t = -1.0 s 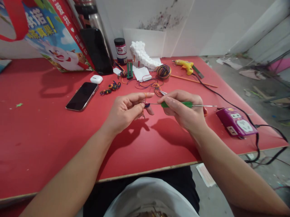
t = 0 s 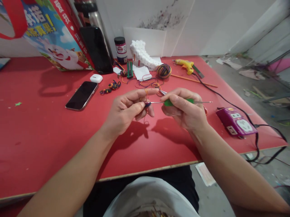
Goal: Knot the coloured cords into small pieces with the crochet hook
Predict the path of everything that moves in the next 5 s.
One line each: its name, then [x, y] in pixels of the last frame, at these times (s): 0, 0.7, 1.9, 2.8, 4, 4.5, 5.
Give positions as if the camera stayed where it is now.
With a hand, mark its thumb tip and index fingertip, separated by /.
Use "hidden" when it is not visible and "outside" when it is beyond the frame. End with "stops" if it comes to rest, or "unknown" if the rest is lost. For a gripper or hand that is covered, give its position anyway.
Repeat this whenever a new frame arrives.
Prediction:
green-handled crochet hook: [179, 102] [172, 103] [170, 101] [169, 100] [168, 99] [166, 99] [164, 102]
small dark crocheted cord piece: [147, 104] [151, 102] [148, 99] stops
left hand: [148, 104]/[158, 91] [152, 103]/[157, 95] [151, 102]/[149, 90] [143, 93]/[144, 94] [150, 97]/[142, 78] [153, 100]/[144, 80] [151, 98]/[143, 81]
right hand: [169, 95]/[164, 101] [167, 96]/[159, 100] [165, 92]/[157, 98] [165, 90]/[156, 96] [164, 90]/[156, 94] [164, 89]/[155, 95] [160, 92]/[152, 97]

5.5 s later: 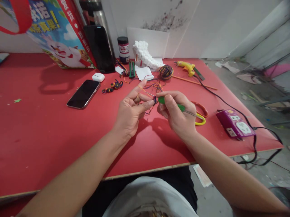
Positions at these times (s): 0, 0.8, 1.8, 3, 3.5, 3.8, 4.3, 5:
green-handled crochet hook: [170, 104] [169, 102] [168, 101] [170, 100] [167, 101] [167, 102] [166, 109] [170, 109]
left hand: [160, 101]/[149, 79] [155, 99]/[145, 77] [156, 100]/[146, 78] [157, 101]/[151, 83] [158, 101]/[149, 83] [158, 101]/[147, 84] [159, 100]/[140, 77] [157, 100]/[138, 74]
right hand: [166, 95]/[158, 97] [167, 91]/[157, 97] [167, 92]/[158, 93] [171, 88]/[161, 93] [166, 91]/[157, 96] [165, 93]/[157, 97] [156, 102]/[153, 100] [160, 107]/[156, 99]

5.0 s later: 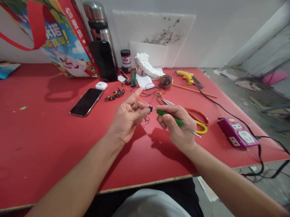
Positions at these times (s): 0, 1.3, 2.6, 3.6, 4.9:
green-handled crochet hook: [171, 118] [183, 113] [173, 110] [173, 109] [176, 110]
left hand: [158, 110]/[140, 84] [157, 115]/[152, 96] [159, 113]/[150, 91] [157, 110]/[149, 88] [148, 107]/[145, 84]
right hand: [161, 116]/[157, 109] [175, 108]/[169, 110] [175, 99]/[164, 104] [175, 96]/[161, 104] [173, 99]/[162, 105]

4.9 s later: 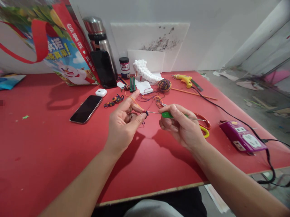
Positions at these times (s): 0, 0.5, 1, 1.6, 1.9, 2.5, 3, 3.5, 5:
small dark crocheted cord piece: [146, 114] [146, 115] [147, 115] [147, 115] [148, 116] [147, 116] [147, 116] [147, 117] [153, 118]
left hand: [146, 113]/[142, 90] [146, 112]/[144, 91] [148, 113]/[143, 92] [148, 112]/[145, 92] [149, 113]/[147, 95] [148, 112]/[147, 93] [148, 112]/[148, 114] [148, 112]/[148, 111] [156, 117]/[150, 96]
right hand: [170, 105]/[160, 111] [169, 106]/[160, 112] [170, 104]/[160, 111] [169, 106]/[161, 113] [171, 106]/[162, 112] [171, 104]/[163, 112] [171, 105]/[162, 111] [171, 107]/[162, 113] [165, 108]/[159, 114]

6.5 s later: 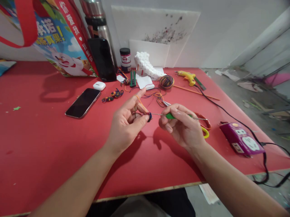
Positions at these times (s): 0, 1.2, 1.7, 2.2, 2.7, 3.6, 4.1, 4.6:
green-handled crochet hook: [177, 117] [175, 123] [169, 120] [175, 118] [179, 118] [176, 117] [173, 120] [170, 122]
small dark crocheted cord piece: [149, 117] [149, 113] [145, 112] [147, 110] [147, 111] [150, 111] [151, 114] [154, 117]
left hand: [151, 115]/[148, 91] [154, 113]/[136, 82] [149, 109]/[127, 79] [149, 108]/[135, 81] [149, 110]/[134, 81] [158, 112]/[131, 80] [158, 116]/[129, 86] [164, 119]/[130, 85]
right hand: [169, 109]/[167, 115] [166, 117]/[158, 116] [160, 110]/[153, 112] [165, 110]/[159, 112] [167, 109]/[162, 113] [167, 107]/[161, 111] [162, 113]/[159, 113] [157, 116]/[152, 111]

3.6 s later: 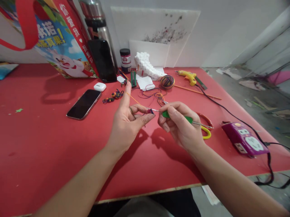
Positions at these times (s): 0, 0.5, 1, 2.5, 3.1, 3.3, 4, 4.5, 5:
green-handled crochet hook: [177, 118] [175, 121] [172, 123] [176, 119] stops
small dark crocheted cord piece: [151, 112] [152, 115] [155, 118] [155, 121] [154, 116] stops
left hand: [159, 113]/[132, 80] [159, 117]/[129, 87] [165, 120]/[130, 86] [159, 118]/[157, 123] [153, 115]/[156, 117] [152, 115]/[154, 116] [152, 113]/[153, 107] [162, 119]/[161, 120] [155, 116]/[158, 120]
right hand: [168, 108]/[162, 112] [163, 113]/[160, 113] [157, 116]/[153, 111] [159, 118]/[156, 115] [159, 116]/[157, 114] [160, 116]/[158, 114] [159, 116]/[158, 114] [158, 116]/[158, 115] [163, 111]/[156, 111]

